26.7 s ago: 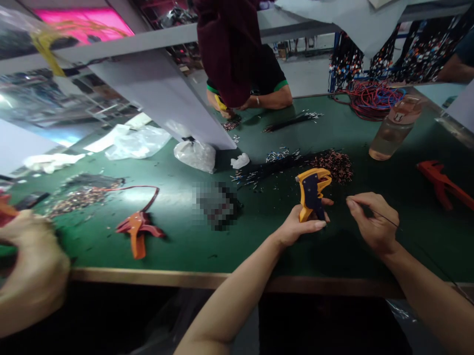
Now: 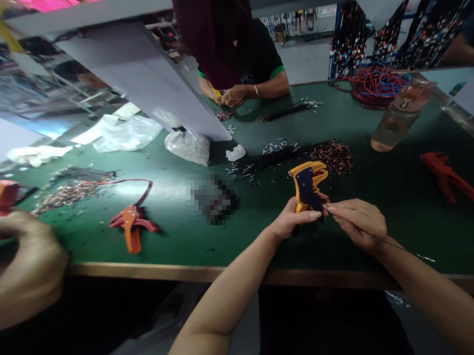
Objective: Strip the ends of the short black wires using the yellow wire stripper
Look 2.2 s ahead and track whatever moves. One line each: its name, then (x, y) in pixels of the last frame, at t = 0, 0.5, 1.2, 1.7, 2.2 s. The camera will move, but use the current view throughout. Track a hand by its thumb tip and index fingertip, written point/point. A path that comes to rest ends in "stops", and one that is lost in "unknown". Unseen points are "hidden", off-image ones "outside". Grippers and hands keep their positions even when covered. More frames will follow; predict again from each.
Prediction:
thin black wire: (378, 238) (379, 226) (381, 223) (382, 220) (383, 216)
left hand: (321, 216)/(326, 200) (322, 216)/(326, 203) (326, 216)/(324, 208) (329, 215)/(319, 219) (325, 216)/(324, 208)
right hand: (335, 218)/(321, 213) (337, 213)/(325, 211) (337, 211)/(325, 210) (338, 208)/(326, 208) (341, 205)/(333, 205)

